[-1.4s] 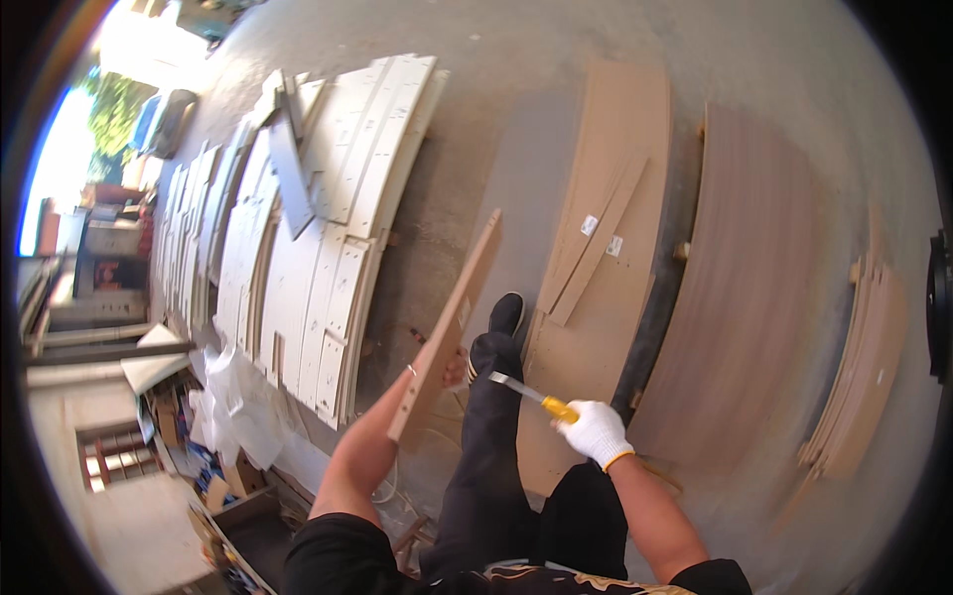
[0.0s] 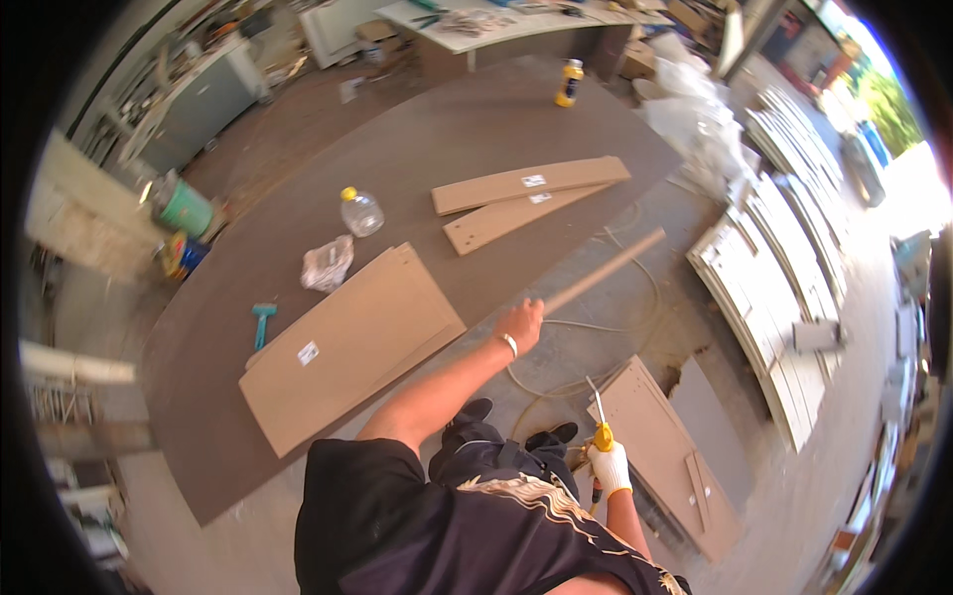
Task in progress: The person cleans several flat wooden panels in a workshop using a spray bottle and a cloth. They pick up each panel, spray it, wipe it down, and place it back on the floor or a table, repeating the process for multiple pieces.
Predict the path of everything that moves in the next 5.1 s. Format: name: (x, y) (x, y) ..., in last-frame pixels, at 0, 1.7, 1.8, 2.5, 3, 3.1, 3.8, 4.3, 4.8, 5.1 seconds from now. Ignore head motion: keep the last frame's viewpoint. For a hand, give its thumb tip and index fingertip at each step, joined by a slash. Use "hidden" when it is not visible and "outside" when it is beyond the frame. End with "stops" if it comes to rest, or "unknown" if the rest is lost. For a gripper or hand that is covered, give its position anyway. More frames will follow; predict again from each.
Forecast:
yellow air blow gun with hose: (603, 437) (593, 504) (596, 502) (607, 482) (627, 423) (636, 423) (588, 486) (589, 517) (599, 515) (624, 543)
narrow wooden plank: (593, 278) (700, 482) (697, 480) (661, 402) (563, 208) (549, 203) (538, 218) (549, 222) stops
narrow wooden plank: (704, 486) (704, 486) (704, 486) (664, 411) (597, 252) (576, 213) hidden hidden hidden hidden
left hand: (540, 319)/(536, 311) (665, 465)/(687, 455) (663, 463)/(684, 452) (614, 417)/(603, 400) (502, 270)/(498, 225) (488, 263)/(485, 219) (469, 231)/(476, 197) (542, 383)/(550, 372) (501, 411)/(497, 403) (538, 433)/(535, 419)
right hand: (591, 449)/(588, 449) (596, 503)/(590, 506) (599, 500)/(592, 503) (603, 482)/(601, 486) (614, 427)/(609, 430) (622, 426)/(617, 428) (580, 487)/(575, 490) (582, 523)/(573, 527) (595, 519)/(587, 523) (613, 535)/(611, 539)

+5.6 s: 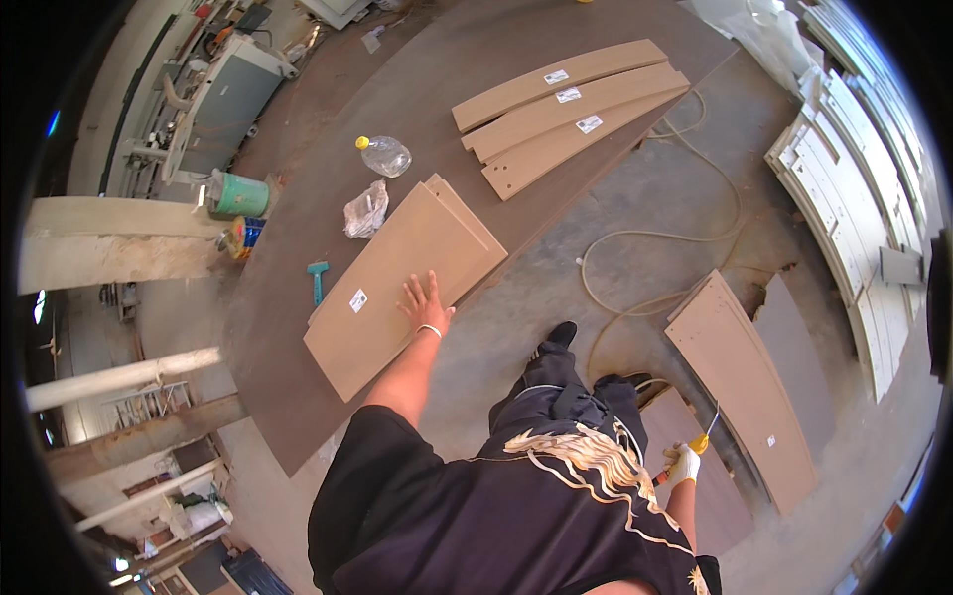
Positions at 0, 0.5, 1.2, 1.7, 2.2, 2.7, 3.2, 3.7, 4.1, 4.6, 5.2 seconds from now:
yellow air blow gun with hose: (698, 445) (670, 477) (669, 477) (638, 477) (687, 485) (612, 529) (574, 478) (614, 493) (575, 445) (573, 455) (555, 474)
large dark brown wood sheet: (700, 473) (700, 473) (700, 473) (700, 473) (700, 473) (700, 473) (700, 473) (700, 473) (700, 473) (700, 473) (630, 474)
long tan wooden panel: (749, 390) (749, 390) (749, 390) (737, 396) (724, 395) (727, 373) (736, 379) stops
left hand: (451, 311)/(430, 273) (435, 295)/(418, 260) (612, 355)/(612, 339) (653, 312)/(644, 312) (636, 338)/(628, 334) (633, 285)/(624, 282) (629, 296)/(622, 290) (630, 295)/(624, 291) (624, 321)/(622, 318) (661, 360)/(672, 352) (644, 404)/(649, 379)
right hand: (679, 445)/(677, 445) (651, 475)/(649, 477) (658, 479)/(653, 480) (634, 473)/(629, 476) (684, 475)/(677, 477) (612, 519)/(608, 517) (575, 468)/(567, 467) (616, 485)/(604, 486) (572, 440)/(571, 436) (577, 455)/(576, 459) (553, 472)/(553, 473)

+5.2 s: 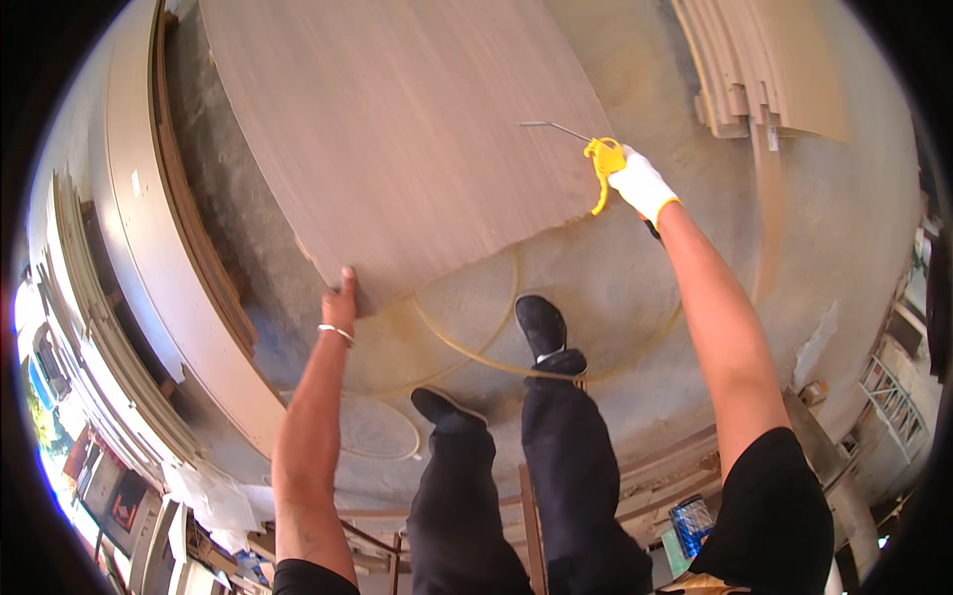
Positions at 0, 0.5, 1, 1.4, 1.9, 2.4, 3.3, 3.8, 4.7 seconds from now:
yellow air blow gun with hose: (605, 159) (634, 298) (644, 296) (595, 315) (671, 200) (696, 219) (534, 281) (633, 81) (306, 328)
large dark brown wood sheet: (402, 112) (441, 72) (503, 71) (512, 56) (531, 22) (533, 51) outside stops
long tan wooden panel: (156, 253) (156, 253) (156, 253) (156, 253) (156, 253) (156, 253) (156, 253) (156, 253) (200, 355)
left hand: (352, 267)/(342, 291) (399, 325)/(383, 332) (407, 323)/(394, 329) (348, 322)/(346, 327) (434, 245)/(410, 262) (446, 265)/(431, 257) (333, 363)/(344, 353) (410, 467)/(410, 463) (334, 420)/(350, 413)
right hand: (607, 174)/(606, 157) (634, 310)/(638, 287) (642, 303)/(654, 286) (602, 320)/(617, 308) (678, 203)/(687, 193) (701, 218)/(706, 208) (542, 318)/(549, 316) (607, 69)/(590, 86) (317, 347)/(331, 339)

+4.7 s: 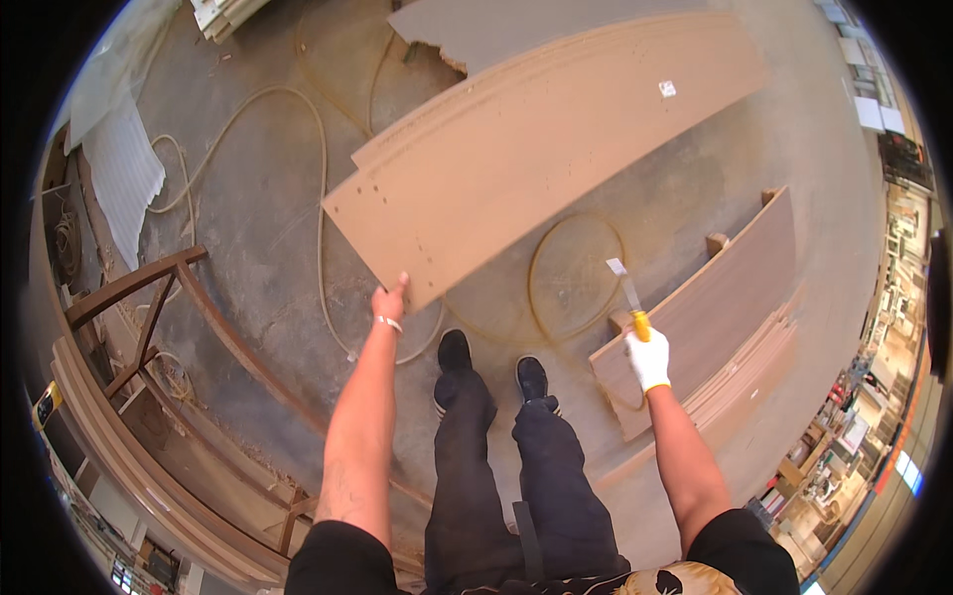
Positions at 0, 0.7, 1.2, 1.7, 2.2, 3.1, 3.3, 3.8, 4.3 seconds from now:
yellow air blow gun with hose: (640, 324) (683, 247) (708, 240) (538, 380) (375, 559) (551, 548) (628, 459) (736, 266) (550, 360)
long tan wooden panel: (551, 156) (567, 301) (508, 510) outside outside (311, 552) (249, 551) stops
long tan wooden panel: (506, 92) (506, 92) (506, 92) (506, 92) (506, 92) (506, 92) (506, 92) (506, 92) (539, 130)
left hand: (408, 273)/(400, 279) (385, 545)/(370, 535) outside outside outside (438, 587)/(413, 592) (417, 569)/(396, 561) (428, 418)/(429, 426) (406, 214)/(400, 222)
right hand: (628, 330)/(631, 336) (684, 227)/(669, 226) (682, 228)/(667, 233) (490, 409)/(473, 407) (373, 565)/(370, 557) (555, 554)/(553, 544) (621, 479)/(625, 467) (721, 265)/(715, 277) (548, 368)/(560, 372)

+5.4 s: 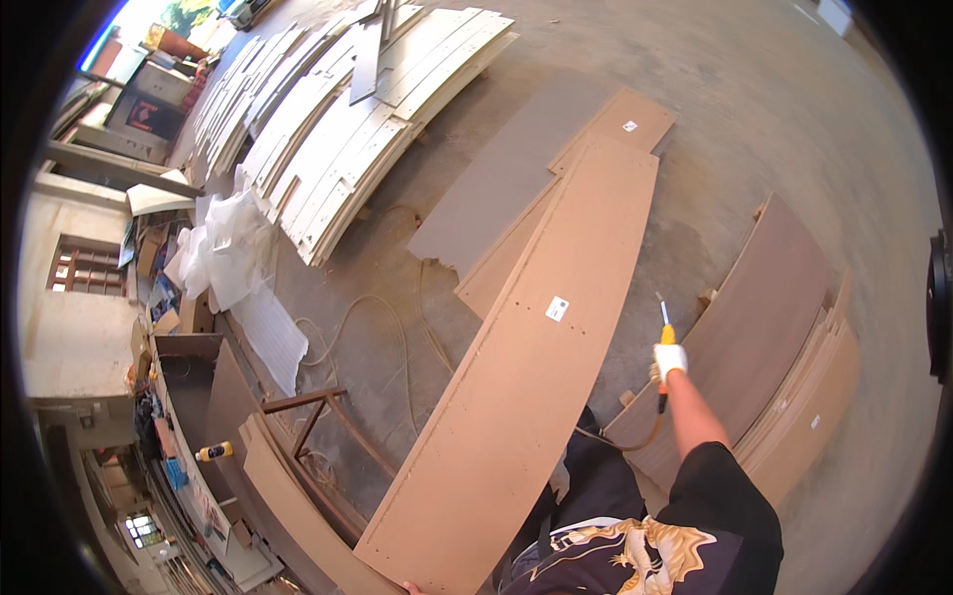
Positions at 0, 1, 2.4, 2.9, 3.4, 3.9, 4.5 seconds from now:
yellow air blow gun with hose: (667, 338) (660, 350) (630, 327) (433, 498) (398, 543) (406, 549) (605, 516)
long tan wooden panel: (529, 357) (523, 384) (477, 541) outside outside outside outside
left hand: (408, 563)/(427, 556) (391, 591)/(403, 588) outside outside outside outside (449, 589)/(412, 588)
right hand: (656, 344)/(656, 356) (656, 359)/(659, 366) (606, 331)/(599, 338) (427, 510)/(427, 506) (406, 554)/(406, 552) (418, 562)/(414, 550) (582, 514)/(587, 504)

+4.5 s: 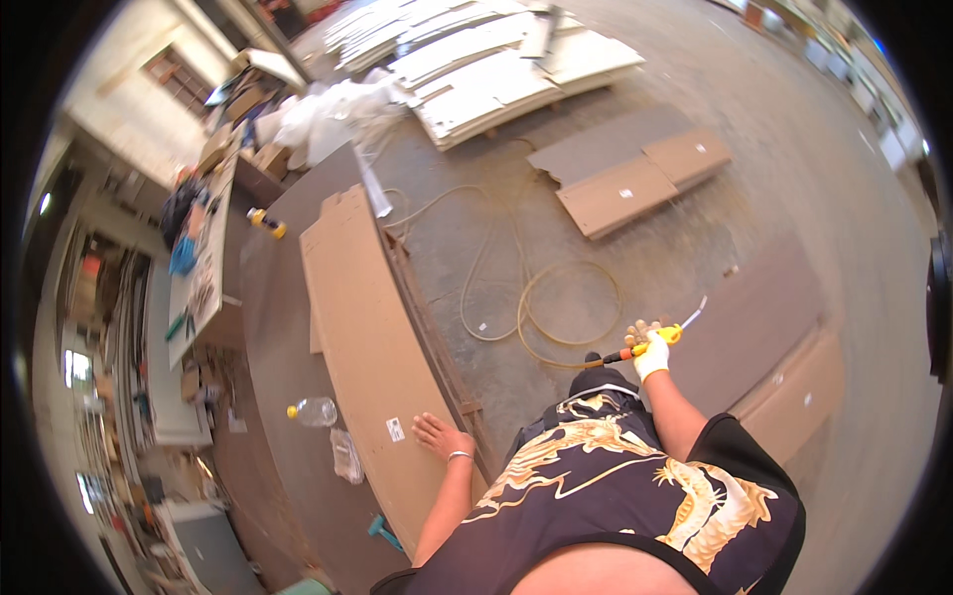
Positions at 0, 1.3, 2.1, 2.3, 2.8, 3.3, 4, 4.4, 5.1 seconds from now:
yellow air blow gun with hose: (666, 336) (654, 216) (611, 221) (599, 231) (637, 256) (633, 251) (649, 245) (646, 244) (662, 230)
short tan wooden panel: (618, 196) (618, 196) (618, 196) (618, 196) (618, 196) (618, 196) (605, 152) (613, 141) (574, 201)
left hand: (463, 431)/(423, 415) (527, 453)/(517, 455) (555, 440)/(550, 444) (587, 483)/(590, 489) (446, 391)/(447, 388) (580, 261)/(569, 264) (585, 161)/(575, 162) (604, 147)/(589, 148) (542, 148)/(525, 162)
right hand: (648, 328)/(651, 322) (640, 216)/(639, 219) (591, 231)/(591, 232) (582, 239)/(579, 243) (616, 263)/(617, 265) (622, 252)/(618, 260) (639, 242)/(633, 248) (635, 241)/(629, 245) (659, 227)/(653, 235)

